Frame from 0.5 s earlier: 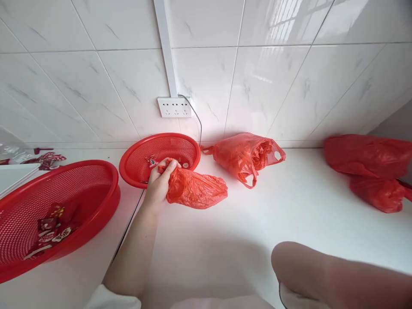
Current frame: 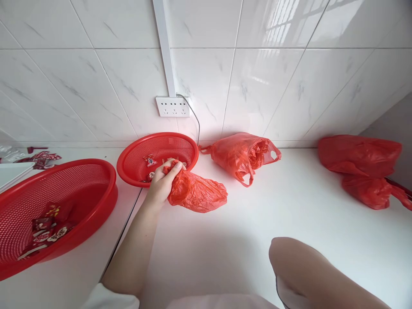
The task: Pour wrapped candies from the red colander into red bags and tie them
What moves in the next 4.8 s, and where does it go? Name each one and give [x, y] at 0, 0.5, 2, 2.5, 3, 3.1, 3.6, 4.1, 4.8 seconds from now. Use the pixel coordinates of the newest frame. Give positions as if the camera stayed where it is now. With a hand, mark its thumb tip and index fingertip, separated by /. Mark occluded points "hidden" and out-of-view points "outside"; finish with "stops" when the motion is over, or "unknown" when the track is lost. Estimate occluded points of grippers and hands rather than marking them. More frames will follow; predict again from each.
thin red plastic bag with handles: [196, 191] [195, 186] [212, 207] [203, 212] [208, 217] [205, 214] [202, 212] [213, 208] [213, 208]
small red colander: [158, 159] [158, 159] [158, 159] [158, 159] [158, 159] [158, 159] [158, 159] [163, 154] [184, 142]
red and white wrapped candy: [149, 160] [149, 160] [149, 160] [149, 160] [149, 160] [149, 160] [149, 160] [152, 150] [192, 175]
red and gold candy packet: [172, 162] [172, 162] [172, 162] [172, 162] [172, 162] [172, 162] [172, 162] [174, 151] hidden
dark candy with white pattern: [152, 175] [152, 175] [152, 175] [152, 175] [152, 175] [152, 175] [152, 175] [159, 168] [187, 183]
red candy with round white logo: [185, 165] [185, 165] [185, 165] [185, 165] [185, 165] [185, 165] [185, 165] [188, 157] [205, 157]
small dark red wrapped candy: hidden hidden hidden hidden hidden hidden hidden [152, 177] [183, 172]
left hand: [181, 164]/[183, 170] [191, 171]/[190, 166] unknown

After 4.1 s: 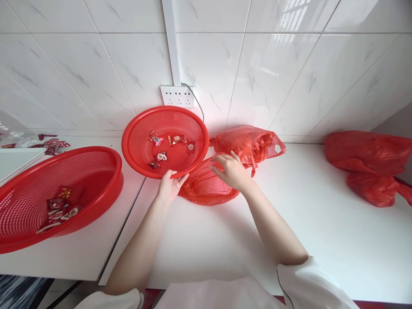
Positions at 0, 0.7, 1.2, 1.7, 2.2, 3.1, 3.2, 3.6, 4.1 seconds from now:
small red colander: [165, 142] [187, 131] [199, 136] [181, 132] [170, 131] [184, 135] [181, 135] stops
red and white wrapped candy: [155, 138] [194, 164] [204, 166] [213, 163] [209, 185] stops
red and gold candy packet: [177, 140] hidden hidden [200, 165] [196, 163] [204, 180] [203, 173] [215, 165] [214, 166]
dark candy with white pattern: [162, 156] [189, 172] [192, 176] [183, 171] [177, 170] [184, 172] stops
red candy with round white logo: [191, 147] [207, 148] [206, 150] [204, 153] [197, 150] [204, 160] stops
small dark red wrapped candy: [154, 165] [185, 161] [186, 162] [186, 163] [179, 162] [188, 164] stops
left hand: [177, 172]/[177, 170] [194, 184]/[192, 175] [199, 188]/[199, 177] [190, 183]/[189, 174] [186, 180]/[186, 170] [190, 183]/[192, 174] stops
right hand: [213, 167]/[210, 163] [207, 177]/[202, 161] [207, 169]/[207, 167] [215, 161]/[212, 157] [208, 174]/[205, 179] [205, 183]/[199, 179] [207, 176]/[201, 174] [215, 160]/[208, 160] [212, 170]/[207, 163]

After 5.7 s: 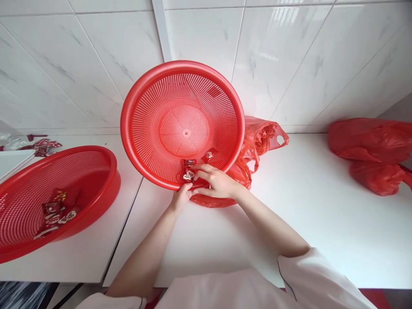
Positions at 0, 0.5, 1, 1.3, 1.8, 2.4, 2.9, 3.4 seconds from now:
small red colander: [183, 127] [184, 123] [156, 120] [187, 124] [187, 127] [152, 121] [206, 127] [159, 122]
dark candy with white pattern: [189, 176] [209, 171] [216, 177] stops
red candy with round white logo: [209, 154] [202, 154] [191, 149] [210, 156] [213, 174] [204, 176] stops
small dark red wrapped candy: [190, 162] [183, 160] [173, 159] [189, 162] [191, 165] [177, 161] [200, 169] [216, 173]
left hand: [193, 182]/[194, 172] [188, 181]/[189, 171] [179, 177]/[177, 167] [192, 183]/[194, 175] [190, 182]/[193, 173] [180, 176]/[179, 169] [197, 186]/[201, 175] [174, 174]/[177, 172]
right hand: [197, 193]/[195, 182] [208, 175]/[201, 174] [227, 173]/[217, 171] [216, 164]/[211, 154] [212, 176]/[206, 178] [217, 176]/[203, 171] [202, 187]/[195, 171] [218, 175]/[209, 175]

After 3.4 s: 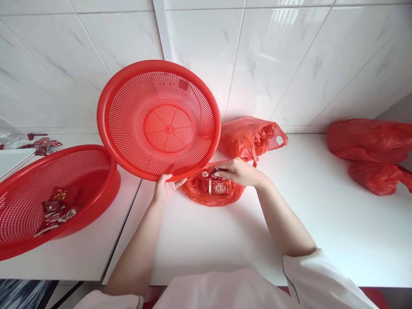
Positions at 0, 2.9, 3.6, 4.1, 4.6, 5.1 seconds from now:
small red colander: [159, 121] [151, 146] stops
large red colander: [55, 198] outside [7, 208] [18, 205] stops
right hand: [217, 174]/[209, 174] [144, 233]/[142, 204] [97, 214]/[86, 191] [227, 184]/[226, 177] [248, 172]/[253, 182] [243, 147]/[239, 121]

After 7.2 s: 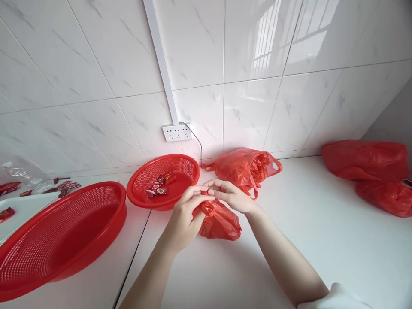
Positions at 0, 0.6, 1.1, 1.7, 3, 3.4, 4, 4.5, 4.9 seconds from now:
thin red plastic bag with handles: [219, 220] [212, 220] [208, 226] [210, 221] [276, 239] [355, 202] stops
red bag stuffed with spare bags: [243, 167] [243, 167] [243, 167] [243, 167] [243, 167] [243, 167] [240, 167] [230, 165] [217, 174]
left hand: [206, 205]/[218, 199] [200, 197]/[200, 197] [192, 189]/[191, 196] [178, 183]/[172, 206] [193, 199]/[195, 198] [193, 197]/[195, 198] [191, 196]/[194, 197] [200, 201]/[202, 202] [224, 210]/[222, 190]
right hand: [210, 190]/[202, 190] [226, 180]/[222, 178] [217, 192]/[219, 190] [255, 162]/[241, 174] [279, 229]/[273, 233] [284, 176]/[277, 174] [258, 165]/[257, 164] [246, 170]/[242, 172] [247, 206]/[249, 204]

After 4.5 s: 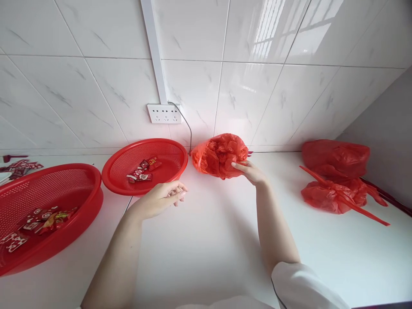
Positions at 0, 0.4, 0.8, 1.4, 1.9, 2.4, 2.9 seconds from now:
red bag stuffed with spare bags: [221, 156] [207, 165] [210, 157] [215, 151] [215, 156] stops
crumpled empty red plastic bag: hidden [216, 186] [198, 173] [182, 165] [188, 178] [185, 190] [189, 182]
left hand: [185, 192]/[187, 193] [210, 202]/[209, 181] [188, 176]/[191, 173] [171, 166]/[175, 160] [173, 169]/[180, 166] [172, 179]/[173, 177] [175, 173]/[177, 167]
right hand: [236, 162]/[231, 164] [234, 199]/[235, 196] [212, 175]/[207, 169] [216, 171]/[225, 151] [213, 181]/[210, 171] [219, 176]/[218, 178] [198, 186]/[205, 179]

